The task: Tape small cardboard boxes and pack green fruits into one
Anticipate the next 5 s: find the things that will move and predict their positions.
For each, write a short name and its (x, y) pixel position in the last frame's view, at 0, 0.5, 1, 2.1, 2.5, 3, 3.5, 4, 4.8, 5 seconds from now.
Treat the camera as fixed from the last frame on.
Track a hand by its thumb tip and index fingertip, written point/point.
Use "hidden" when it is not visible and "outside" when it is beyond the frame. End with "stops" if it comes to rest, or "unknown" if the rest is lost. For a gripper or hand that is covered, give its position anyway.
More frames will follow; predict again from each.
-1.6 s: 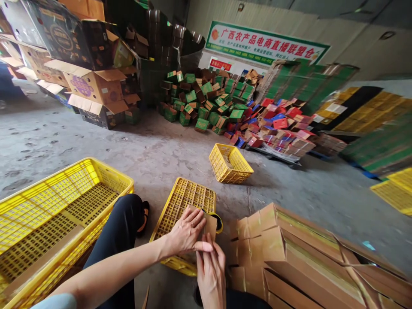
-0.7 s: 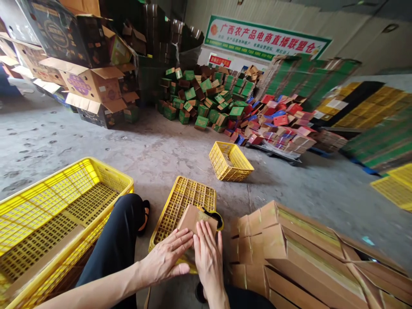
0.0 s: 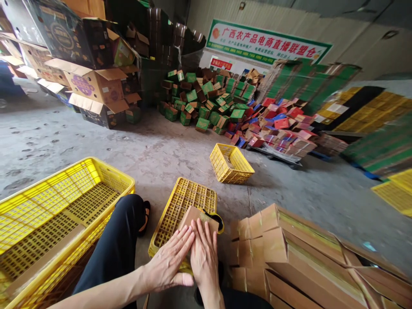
left hand: (192, 288)/(194, 235) (198, 262)/(199, 231) (206, 235)/(207, 218) (195, 266)/(199, 230) (203, 236)/(204, 218) (187, 276)/(195, 240) (187, 277)/(195, 240) (186, 281)/(193, 237) (187, 281)/(192, 234) (190, 272)/(195, 232)
right hand: (195, 239)/(193, 221) (198, 261)/(200, 241) (202, 248)/(204, 230) (197, 245)/(197, 227) (196, 254)/(196, 237) (195, 255)/(199, 240) (193, 263)/(197, 245) (196, 231)/(196, 216) (188, 256)/(189, 235) (188, 266)/(190, 244)

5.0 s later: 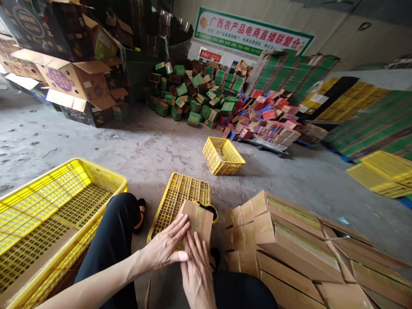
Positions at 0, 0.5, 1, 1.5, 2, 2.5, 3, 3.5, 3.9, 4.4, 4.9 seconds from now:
left hand: (186, 261)/(190, 223) (196, 256)/(197, 223) (201, 233)/(199, 208) (187, 260)/(193, 226) (193, 246)/(195, 219) (197, 234)/(197, 210) (193, 255)/(194, 221) (204, 241)/(200, 213) (210, 250)/(207, 218) (198, 271)/(200, 232) (191, 268)/(197, 233)
right hand: (184, 255)/(185, 235) (187, 254)/(191, 235) (190, 247)/(191, 229) (194, 220)/(199, 207) (194, 218)/(197, 205) (196, 218)/(196, 205) (193, 228)/(194, 214) (188, 254)/(191, 235) (187, 252)/(189, 237) (189, 255)/(194, 236) (196, 226)/(200, 212)

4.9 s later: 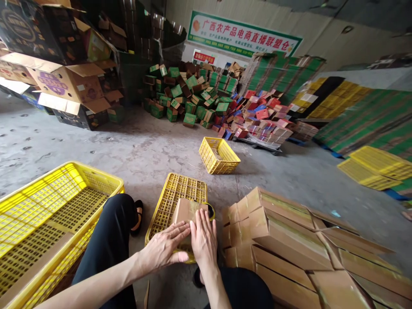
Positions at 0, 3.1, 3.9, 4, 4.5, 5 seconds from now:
small brown cardboard box: (190, 222) (178, 229) stops
left hand: (188, 262)/(194, 229) (181, 231)/(181, 217) (172, 250)/(170, 224) (169, 240)/(167, 219) (169, 223)/(166, 211) (172, 237)/(172, 222)

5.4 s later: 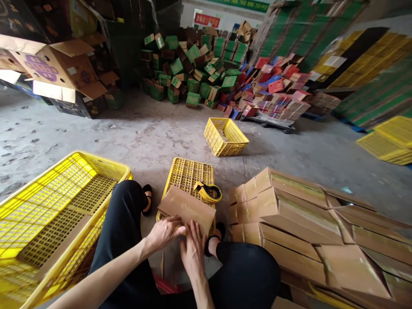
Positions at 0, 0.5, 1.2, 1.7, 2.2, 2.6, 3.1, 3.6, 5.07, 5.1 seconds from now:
left hand: (184, 227)/(183, 219) (187, 226)/(186, 212) (179, 203)/(178, 193) (197, 218)/(194, 203) (181, 207)/(179, 195) (193, 229)/(191, 211) (173, 215)/(174, 202) (185, 226)/(181, 208) (186, 210)/(186, 197) (184, 208)/(184, 195)
right hand: (185, 234)/(187, 221) (188, 231)/(192, 217) (206, 217)/(214, 211) (194, 218)/(197, 204) (191, 218)/(199, 209) (176, 225)/(176, 210) (196, 234)/(201, 221) (187, 229)/(187, 214) (196, 216)/(198, 204) (196, 216)/(199, 205)

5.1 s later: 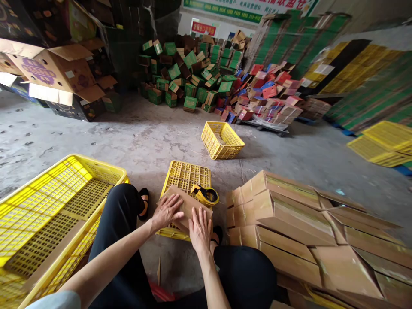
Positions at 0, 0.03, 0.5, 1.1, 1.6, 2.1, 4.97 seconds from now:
small brown cardboard box: (184, 211) (184, 211) (185, 212) (186, 213) (189, 215) (190, 215) (194, 218)
left hand: (182, 214)/(182, 200) (181, 212)/(181, 199) (181, 228)/(183, 211) (174, 200)/(170, 189) (172, 199)/(169, 194) (191, 208)/(198, 196) (191, 215)/(192, 195)
right hand: (192, 220)/(194, 208) (193, 220)/(196, 209) (184, 225)/(185, 211) (201, 221)/(210, 218) (195, 225)/(215, 214) (182, 221)/(197, 202) (207, 224)/(215, 210)

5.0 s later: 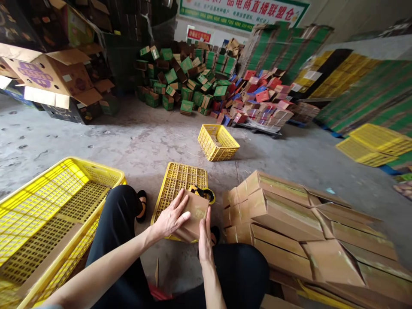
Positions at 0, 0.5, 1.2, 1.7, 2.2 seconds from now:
small brown cardboard box: (191, 216) (175, 210) (182, 215) (179, 214) (179, 213)
left hand: (188, 213)/(189, 194) (166, 199)/(166, 187) (167, 197)/(164, 196) (169, 207)/(164, 194) (174, 212)/(173, 200)
right hand: (203, 221)/(210, 208) (191, 224)/(190, 214) (197, 223)/(203, 216) (185, 219)/(190, 211) (184, 218)/(187, 207)

